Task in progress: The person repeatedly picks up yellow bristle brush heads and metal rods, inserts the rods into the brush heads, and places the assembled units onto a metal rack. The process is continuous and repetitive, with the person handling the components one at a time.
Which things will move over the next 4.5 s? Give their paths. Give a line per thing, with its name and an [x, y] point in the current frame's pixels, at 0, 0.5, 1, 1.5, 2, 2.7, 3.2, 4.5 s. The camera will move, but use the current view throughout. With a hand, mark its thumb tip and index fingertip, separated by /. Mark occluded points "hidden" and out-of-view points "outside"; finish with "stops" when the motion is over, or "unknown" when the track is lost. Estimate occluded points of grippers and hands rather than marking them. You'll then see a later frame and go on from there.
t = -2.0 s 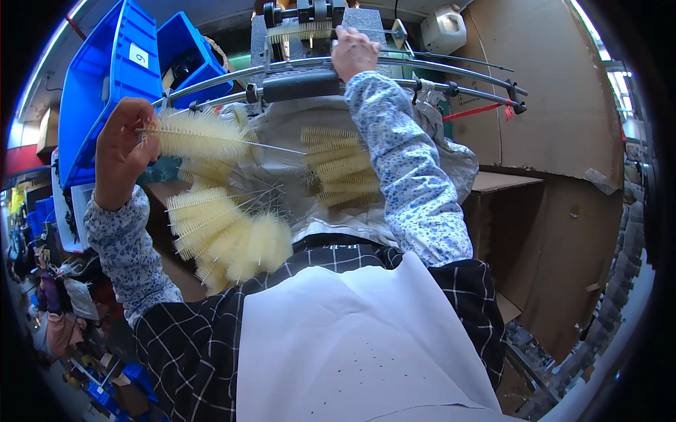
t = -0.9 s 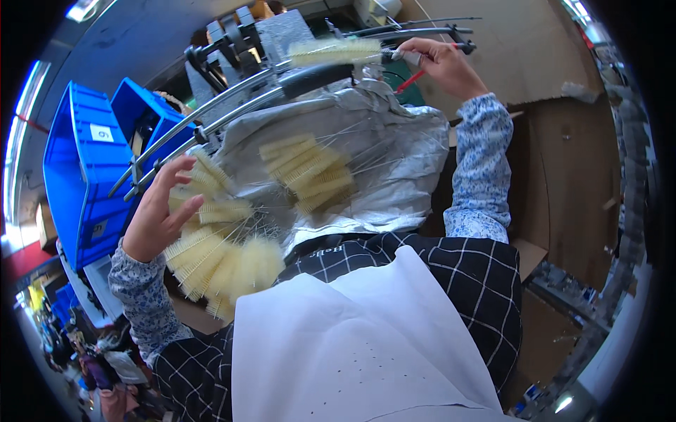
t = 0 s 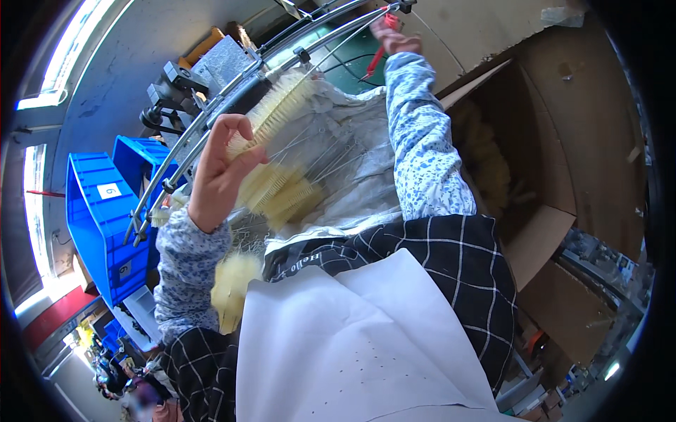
yellow bottle brush: [277, 111] [287, 108] [301, 113] [301, 112] [303, 113] [302, 114] [249, 150] [258, 178]
red strap: [377, 57] [467, 65] [397, 44] stops
small metal snips: hidden hidden [385, 75] [354, 80] [355, 79] [362, 81] [444, 66] hidden
left hand: [258, 153]/[254, 134] [263, 155]/[258, 131] [285, 157]/[272, 136] [283, 162]/[270, 138] [282, 159]/[269, 141] [276, 158]/[267, 140] [231, 181]/[225, 167] [249, 209]/[244, 193]
right hand: [414, 29]/[393, 24] [551, 127]/[544, 134] [383, 99]/[396, 73] [359, 105]/[369, 82] [360, 99]/[370, 83] [371, 93]/[372, 81] [441, 67]/[441, 66] [350, 105]/[355, 95]

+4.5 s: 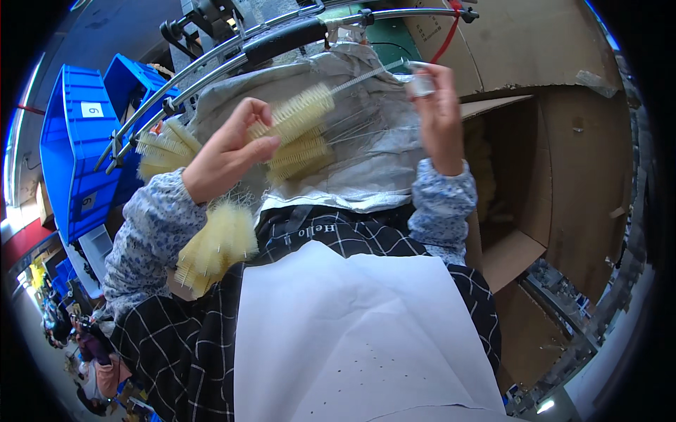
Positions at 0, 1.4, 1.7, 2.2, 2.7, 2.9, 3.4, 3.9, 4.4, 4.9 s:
yellow bottle brush: [298, 114] [171, 222] [235, 26] [265, 4] outside outside [256, 5] [204, 30] [252, 7] outside
yellow bottle brush: hidden hidden [175, 184] [202, 177] [178, 169] [144, 176] [118, 191] [127, 187] [127, 197] [148, 183]
sliding carriage with black grip: [285, 41] [285, 41] [285, 41] [285, 41] [285, 41] [289, 40] [267, 49] [212, 79] [264, 50] [288, 39]
left hand: [278, 144]/[274, 125] [151, 232]/[136, 227] [171, 197]/[156, 157] [189, 191]/[189, 165] [162, 180]/[162, 167] [127, 191]/[123, 174] [99, 225]/[86, 209] [109, 219]/[97, 203] [108, 228]/[97, 212] [125, 204]/[119, 179]
right hand: [416, 80]/[420, 73] [201, 229]/[171, 202] [268, 36]/[248, 24] [289, 3]/outside outside outside [297, 2]/outside [244, 24]/[243, 13] [296, 1]/outside outside

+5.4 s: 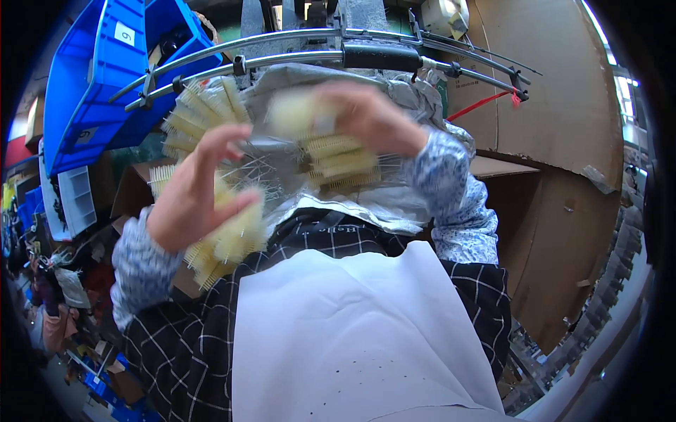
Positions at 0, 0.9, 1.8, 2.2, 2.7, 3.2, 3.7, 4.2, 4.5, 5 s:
yellow bottle brush: [299, 112] [359, 4] [332, 3] [292, 5] [383, 6] hidden hidden hidden hidden hidden
yellow bottle brush: hidden [236, 203] [192, 207] [205, 198] [203, 183] [285, 182] [371, 11] [359, 9] [357, 7] [363, 5]
yellow bottle brush: hidden hidden hidden hidden hidden hidden [233, 227] [231, 221] [223, 231] [218, 234]
sliding carriage with black grip: [380, 57] [380, 57] [336, 56] [291, 60] [390, 58] [380, 57] stops
left hand: [252, 202]/[255, 152] [219, 232]/[225, 222] [162, 245]/[138, 229] [171, 236]/[150, 217] [163, 227]/[144, 205] [236, 209]/[235, 190] [236, 266]/[234, 237] [228, 258]/[232, 240] [212, 264]/[211, 250] [189, 259]/[175, 248]
right hand: [330, 111]/[316, 92] [369, 12]/[365, 1] [373, 18]/[374, 7] [337, 17]/[338, 5] [425, 12]/[426, 7] [416, 126]/[389, 97] [386, 22]/[379, 7] [379, 14]/outside [377, 13]/outside [383, 10]/outside

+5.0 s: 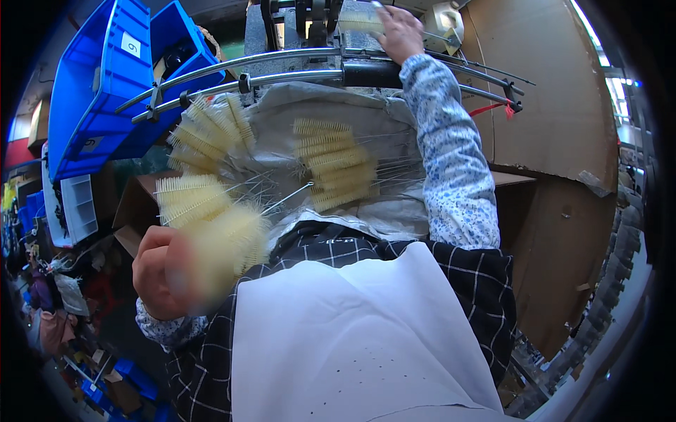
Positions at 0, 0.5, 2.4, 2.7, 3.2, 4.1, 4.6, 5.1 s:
yellow bottle brush: [361, 23] [356, 21] [383, 25] [368, 180] [357, 200] stops
yellow bottle brush: [224, 245] [213, 237] [205, 234] [249, 230] [371, 31] [363, 22] [379, 24] [325, 19]
yellow bottle brush: hidden hidden hidden hidden [199, 209] [199, 216] [197, 237] [189, 237]
sliding carriage with black grip: [377, 74] [364, 73] [384, 73] [384, 73] [384, 73] [384, 73] [386, 74] [330, 72]
left hand: [194, 269]/[183, 257] [188, 259]/[169, 254] [175, 254]/[152, 256] [208, 246]/[195, 235] [224, 272]/[210, 239] [195, 254]/[195, 244] [160, 271]/[145, 261] [152, 274]/[137, 262]
right hand: [380, 28]/[382, 9] [393, 38]/[397, 24] [445, 42]/[438, 36] [430, 153]/[414, 117] [389, 47]/[381, 32] [386, 30]/[377, 19] [410, 40]/[417, 27] [366, 34]/[368, 24]

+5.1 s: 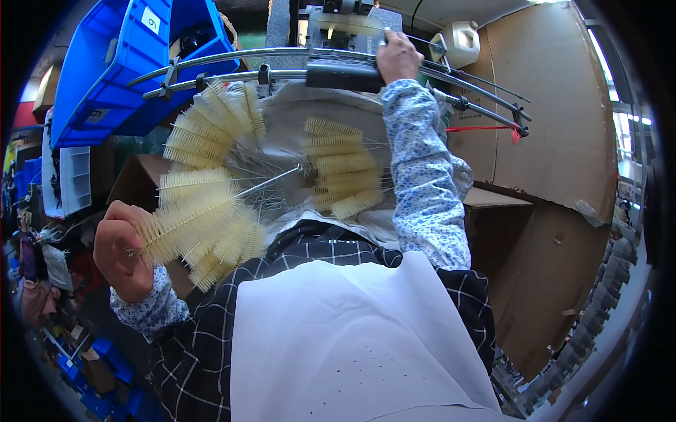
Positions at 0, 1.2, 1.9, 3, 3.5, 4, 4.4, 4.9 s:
yellow bottle brush: [346, 24] [421, 70] [356, 179] stops
yellow bottle brush: [190, 219] [231, 195] [394, 41] [393, 32] [371, 25] [319, 20] [394, 31] [407, 89]
yellow bottle brush: hidden hidden [243, 234] [240, 222] [242, 240] [248, 234] [202, 209] [230, 188]
sliding carriage with black grip: [344, 76] [398, 85] [398, 85] [398, 85] [372, 79] [311, 74] [396, 83] [400, 88]
left hand: [148, 252]/[135, 237] [178, 222]/[167, 192] [250, 276]/[253, 254] [227, 259]/[235, 250] [199, 262]/[199, 261] [199, 256]/[195, 247] [153, 241]/[140, 223] [177, 192]/[177, 165]
right hand: [384, 43]/[387, 34] [462, 92]/[456, 83] [412, 55]/[409, 43] [416, 48]/[431, 29] [407, 48]/[410, 35] [357, 38]/[360, 29] [426, 50]/[426, 41] [461, 99]/[453, 86]

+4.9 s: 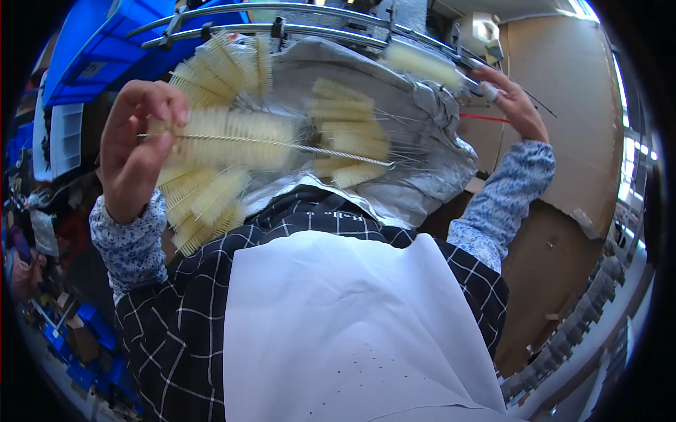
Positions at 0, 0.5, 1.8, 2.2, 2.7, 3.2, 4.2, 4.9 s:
yellow bottle brush: [423, 64] [355, 138] stops
yellow bottle brush: [227, 139] [399, 11] [410, 7] outside outside [421, 7] [370, 91] [370, 91]
yellow bottle brush: [192, 138] [192, 138] [147, 142] [133, 150] [164, 133] [181, 111] [409, 10] [407, 3]
yellow bottle brush: hidden hidden hidden hidden hidden [183, 151] [197, 152] [176, 135]
sliding carriage with black grip: [420, 62] [420, 62] [409, 57] [366, 43] [342, 37] [418, 58] [411, 57] [411, 57]
left hand: [165, 141]/[168, 109] [179, 143]/[171, 98] [95, 163]/[84, 139] [78, 184]/[68, 158] [100, 162]/[89, 134] [116, 127]/[118, 92] [182, 168]/[183, 136] [149, 147]/[152, 117]
right hand: [480, 82]/[473, 68] [425, 38]/[416, 25] [445, 33]/[451, 20] [412, 17]/[415, 7] [393, 10]/outside [464, 30]/[464, 24] [426, 24]/[424, 13] [426, 18]/outside

